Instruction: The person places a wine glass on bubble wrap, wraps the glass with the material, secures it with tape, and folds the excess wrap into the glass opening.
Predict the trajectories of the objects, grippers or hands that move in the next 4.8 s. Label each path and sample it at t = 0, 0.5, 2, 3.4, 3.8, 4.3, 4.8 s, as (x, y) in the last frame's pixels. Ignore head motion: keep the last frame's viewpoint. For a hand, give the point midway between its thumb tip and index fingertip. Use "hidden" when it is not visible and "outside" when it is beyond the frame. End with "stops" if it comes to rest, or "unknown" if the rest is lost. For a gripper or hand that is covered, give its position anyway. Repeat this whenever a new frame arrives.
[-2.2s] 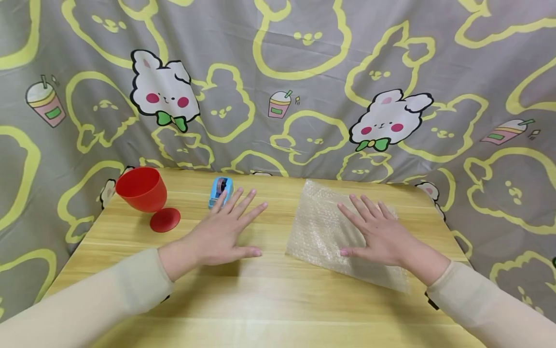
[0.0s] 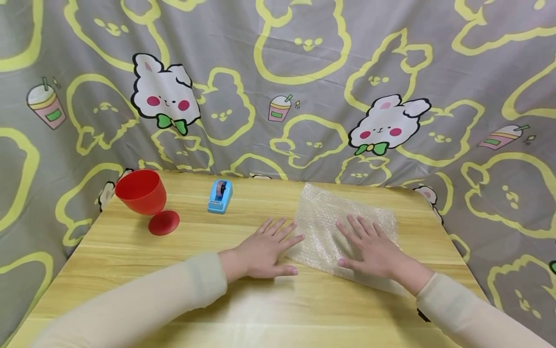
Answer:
clear bubble wrap sheet: (344, 235) (344, 235) (342, 234) (324, 232) (319, 233) (313, 233) (306, 234)

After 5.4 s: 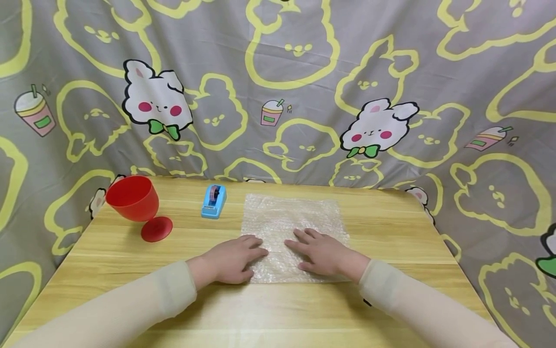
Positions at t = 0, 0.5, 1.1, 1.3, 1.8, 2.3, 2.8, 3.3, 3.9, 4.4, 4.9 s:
left hand: (260, 263) (257, 263) (253, 263) stops
right hand: (292, 255) (289, 254) (285, 254) (288, 253) (306, 253) (310, 257) stops

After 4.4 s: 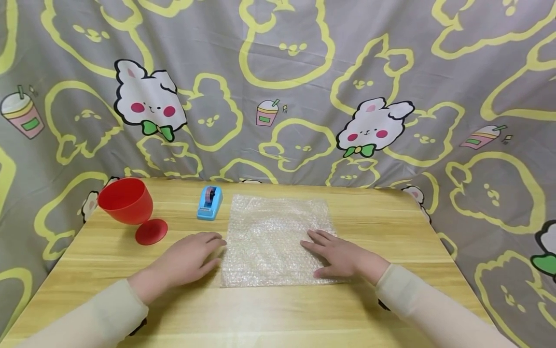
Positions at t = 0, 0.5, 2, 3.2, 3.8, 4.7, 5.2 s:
red plastic wine glass: (134, 210) (134, 210) (134, 210) (139, 206) (145, 207) (153, 210) (161, 205)
left hand: (222, 254) (198, 220) (118, 194) (137, 202) (153, 214) (162, 223) (170, 220)

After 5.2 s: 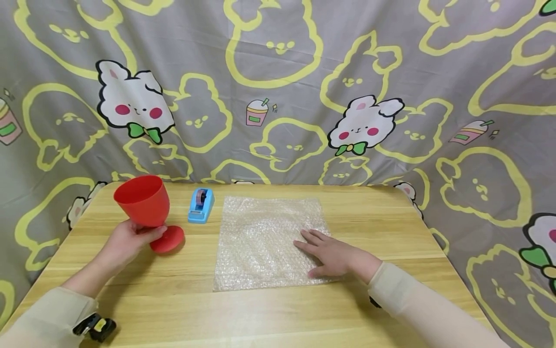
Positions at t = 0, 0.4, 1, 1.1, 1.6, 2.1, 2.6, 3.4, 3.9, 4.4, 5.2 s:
red plastic wine glass: (149, 210) (158, 209) (181, 210) (183, 211) (196, 216) (209, 217) (223, 220) (230, 226) (233, 230) stops
left hand: (160, 224) (169, 227) (188, 231) (190, 233) (201, 240) (212, 242) (223, 246) (230, 251) (234, 253) stops

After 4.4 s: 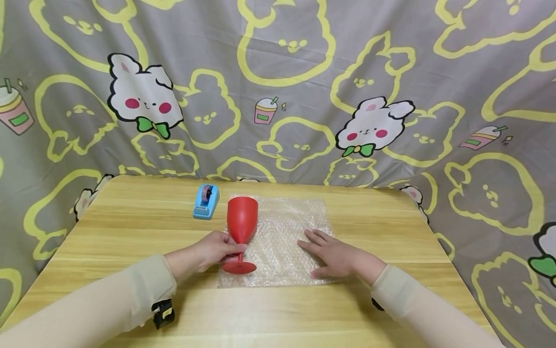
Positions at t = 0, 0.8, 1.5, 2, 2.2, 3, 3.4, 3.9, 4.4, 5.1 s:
left hand: (242, 252) (242, 252) (243, 252) (245, 252) (245, 252) (244, 252) (245, 252) (233, 239) (226, 224) (226, 226)

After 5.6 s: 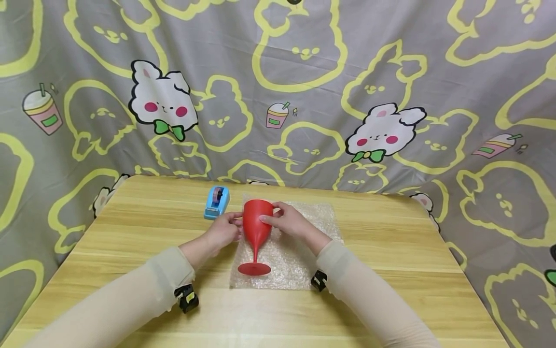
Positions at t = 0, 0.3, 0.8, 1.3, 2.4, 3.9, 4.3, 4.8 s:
left hand: (240, 226) (241, 224) (244, 218) (245, 215) (248, 214) (258, 212) stops
right hand: (265, 214) (268, 213) (272, 217) (272, 220) (272, 217) (274, 220) stops

